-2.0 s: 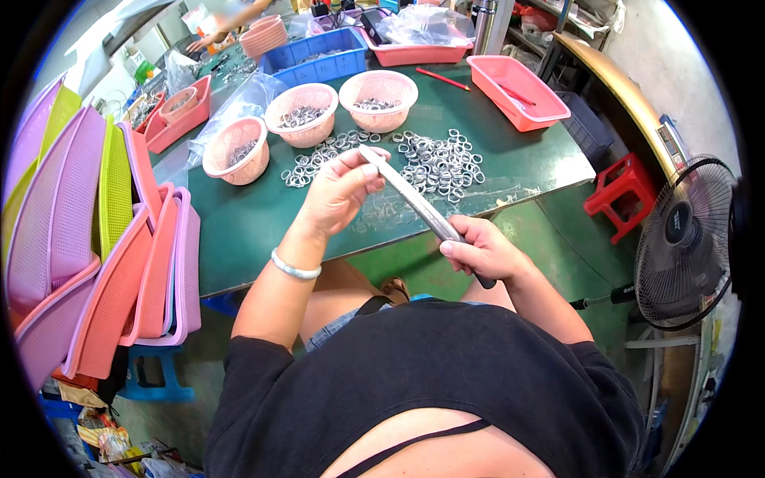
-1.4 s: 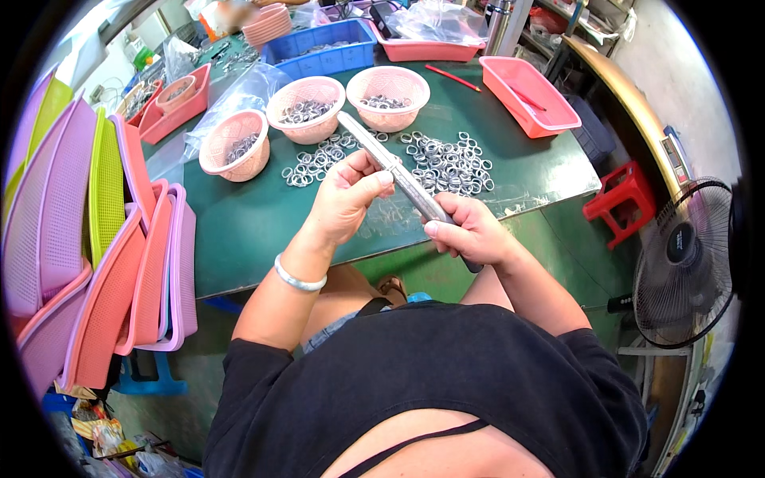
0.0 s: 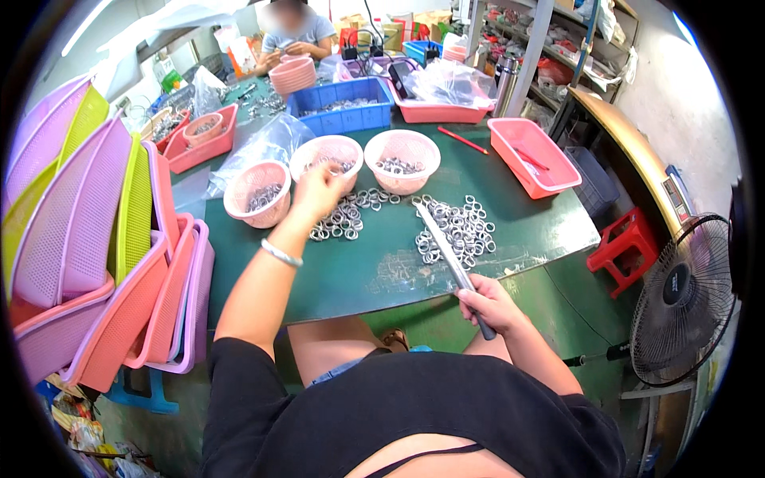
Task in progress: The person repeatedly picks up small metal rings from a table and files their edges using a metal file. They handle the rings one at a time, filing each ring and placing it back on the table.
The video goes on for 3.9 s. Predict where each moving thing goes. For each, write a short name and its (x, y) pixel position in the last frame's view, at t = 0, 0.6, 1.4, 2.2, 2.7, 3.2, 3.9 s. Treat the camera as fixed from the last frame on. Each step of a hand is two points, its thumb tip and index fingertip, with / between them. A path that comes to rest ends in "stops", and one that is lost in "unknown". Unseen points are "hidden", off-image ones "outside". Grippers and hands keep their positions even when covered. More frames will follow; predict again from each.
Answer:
tapered metal file rod: (455, 265) (476, 279) (518, 218) (497, 212) stops
left hand: (340, 181)/(334, 171) (359, 235)/(355, 229) (373, 231)/(367, 219) (627, 347)/(639, 332) (630, 394)/(646, 369) (633, 400)/(649, 382) (441, 327)/(457, 308)
right hand: (458, 292)/(458, 296) (480, 305)/(479, 307) (529, 245)/(536, 229) (509, 233)/(513, 222) (506, 258)/(512, 244) (476, 330)/(486, 313) (497, 326)/(501, 315)

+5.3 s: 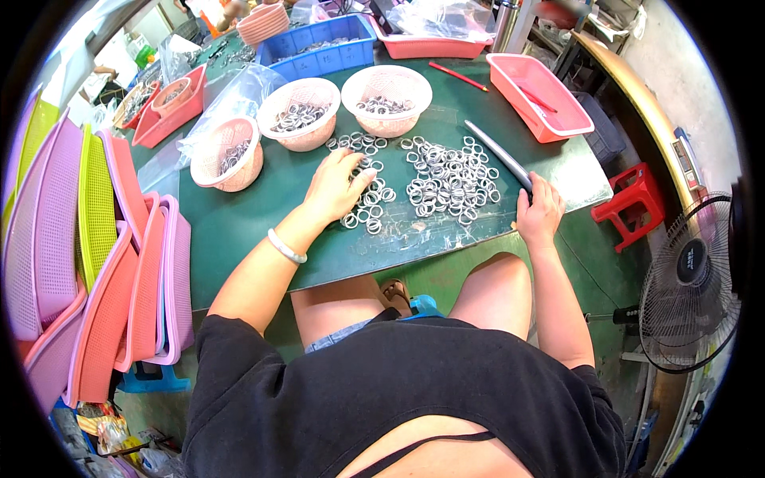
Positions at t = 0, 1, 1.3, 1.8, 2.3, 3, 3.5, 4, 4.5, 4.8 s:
tapered metal file rod: (502, 155) (502, 155) (502, 155) (511, 155) (516, 166) (456, 194) (448, 200) (417, 212) (413, 220) (404, 210)
small metal ring: hidden hidden hidden hidden hidden (356, 169) (344, 158) (353, 156) (359, 157) (378, 181)
left hand: (367, 171)/(356, 152) (391, 166)/(390, 153) (340, 152)/(342, 144) (335, 167)/(340, 158) (341, 175)/(349, 169) (353, 172)/(352, 166) (345, 159)/(343, 161) (340, 153)/(351, 151) (351, 159)/(361, 144) (374, 183)/(380, 151)
right hand: (525, 192)/(534, 174) (525, 192)/(534, 174) (526, 191)/(538, 173) (531, 189)/(539, 180) (525, 208)/(517, 206) (469, 251)/(462, 242) (464, 256)/(456, 246) (446, 259)/(437, 256) (441, 256)/(429, 258) (434, 249)/(423, 246)

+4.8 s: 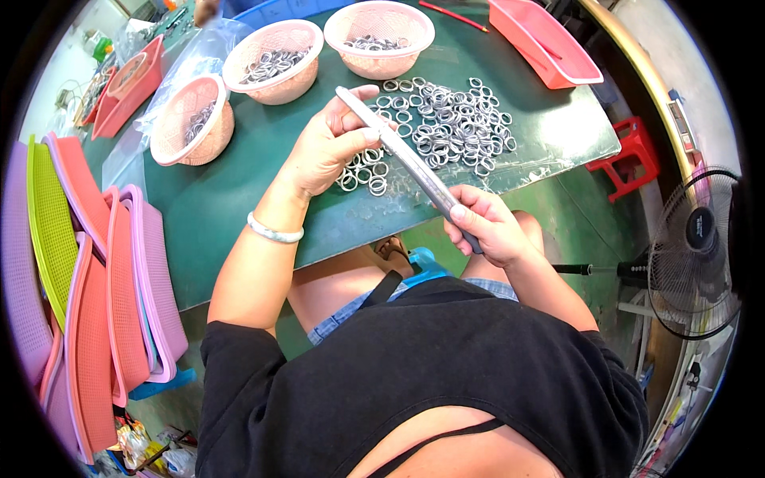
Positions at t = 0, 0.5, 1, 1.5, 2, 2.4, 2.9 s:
tapered metal file rod: (411, 163) (416, 159) (410, 159) (410, 159) (411, 164) (409, 163) (428, 166)
left hand: (377, 131)/(381, 93) (376, 132)/(389, 122) (367, 126)/(383, 123) (356, 126)/(379, 126) (360, 133)/(380, 125) (376, 128)/(381, 125) (225, 99)/(208, 89)

